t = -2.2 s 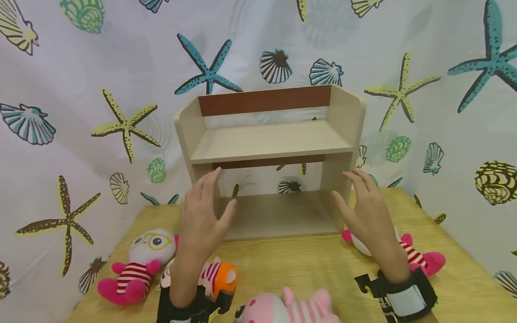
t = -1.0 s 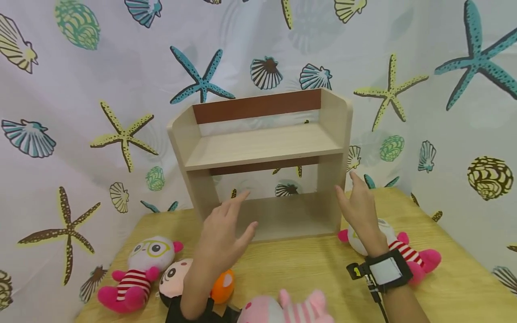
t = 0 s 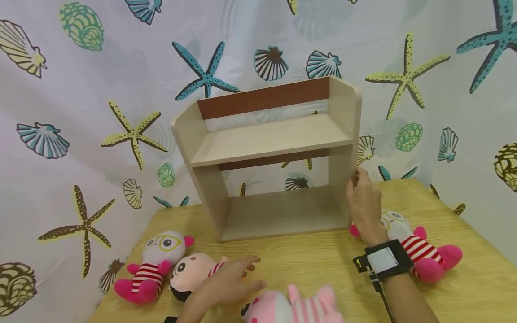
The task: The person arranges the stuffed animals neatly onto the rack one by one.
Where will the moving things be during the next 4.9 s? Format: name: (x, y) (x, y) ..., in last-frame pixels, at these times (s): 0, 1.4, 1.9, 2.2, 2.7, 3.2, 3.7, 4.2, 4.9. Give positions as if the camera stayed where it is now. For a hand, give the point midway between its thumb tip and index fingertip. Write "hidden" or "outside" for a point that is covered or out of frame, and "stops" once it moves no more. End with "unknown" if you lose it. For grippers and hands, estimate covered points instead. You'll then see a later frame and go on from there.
pink striped frog plush: (291, 309) (297, 307) (299, 291) (298, 283) (302, 283) (293, 265) (270, 245) (258, 229) (253, 215)
left hand: (266, 266) (276, 293) (271, 257) (271, 254) (279, 264) (272, 248) (257, 227) (247, 212) (245, 200)

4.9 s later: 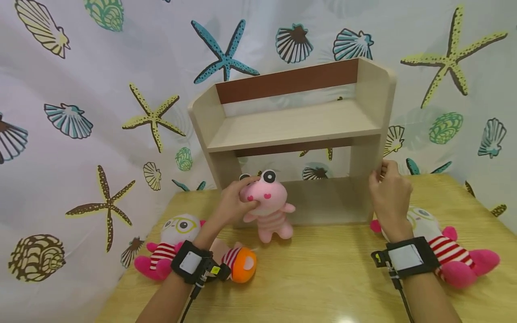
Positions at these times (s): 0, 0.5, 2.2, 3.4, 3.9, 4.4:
pink striped frog plush: (269, 205) (265, 200) (262, 184) (262, 176) stops
left hand: (262, 190) (259, 184) (258, 168) (258, 160) (258, 159) (251, 160)

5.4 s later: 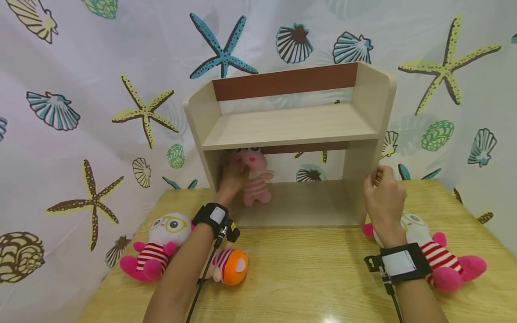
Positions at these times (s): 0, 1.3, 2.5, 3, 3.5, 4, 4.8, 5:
boy plush doll with orange shorts: (217, 265) (217, 265) (217, 265) (217, 265) (211, 263) (212, 263) (220, 256) (225, 252)
left hand: (245, 158) (251, 175) (216, 216) (201, 233) (201, 245) (203, 244) (219, 231) (224, 226)

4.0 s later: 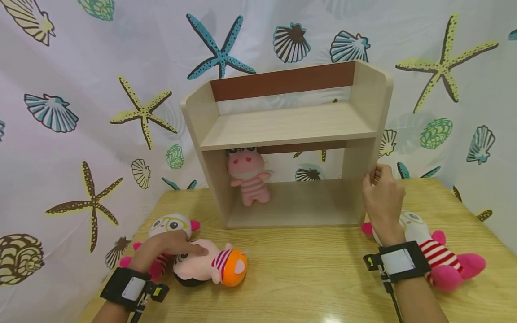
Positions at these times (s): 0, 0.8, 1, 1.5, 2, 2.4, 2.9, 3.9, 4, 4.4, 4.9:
boy plush doll with orange shorts: (210, 263) (219, 256) (223, 252) (237, 238) (252, 229) (262, 221) (277, 214) (294, 206) (296, 206) (300, 201) (304, 195)
left hand: (202, 244) (218, 231) (223, 226) (234, 213) (251, 208) (260, 200) (271, 196) (285, 188) (287, 188) (291, 186) (296, 178)

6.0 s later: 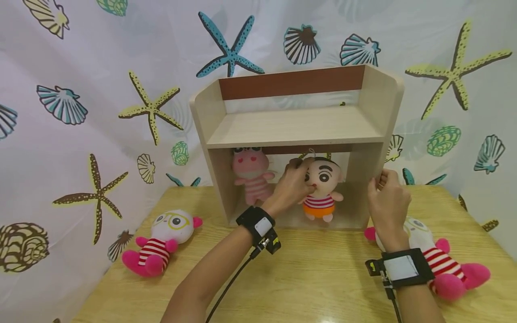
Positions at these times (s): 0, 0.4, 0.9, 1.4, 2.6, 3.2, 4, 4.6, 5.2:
boy plush doll with orange shorts: (320, 188) (324, 183) (328, 181) (329, 177) (329, 175) (330, 176) (329, 176) (332, 175) (326, 176)
left hand: (314, 173) (317, 168) (321, 164) (323, 162) (326, 160) (327, 160) (329, 161) (333, 164) (326, 179)

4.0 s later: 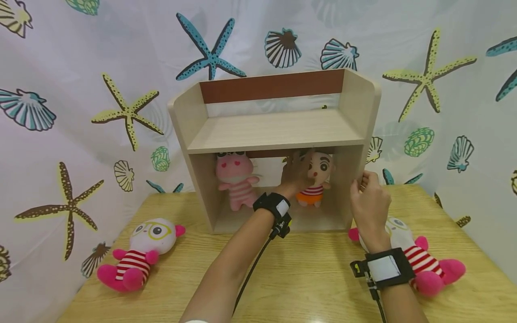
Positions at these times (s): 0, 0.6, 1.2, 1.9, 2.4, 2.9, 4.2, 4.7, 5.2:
white and pink panda plush with yellow glasses: (141, 254) (141, 254) (141, 254) (141, 254) (141, 254) (141, 254) (148, 251) (148, 248) (151, 240)
left hand: (313, 163) (316, 166) (309, 182) (255, 206) (222, 221) (191, 211) (166, 222) (168, 221) (172, 208)

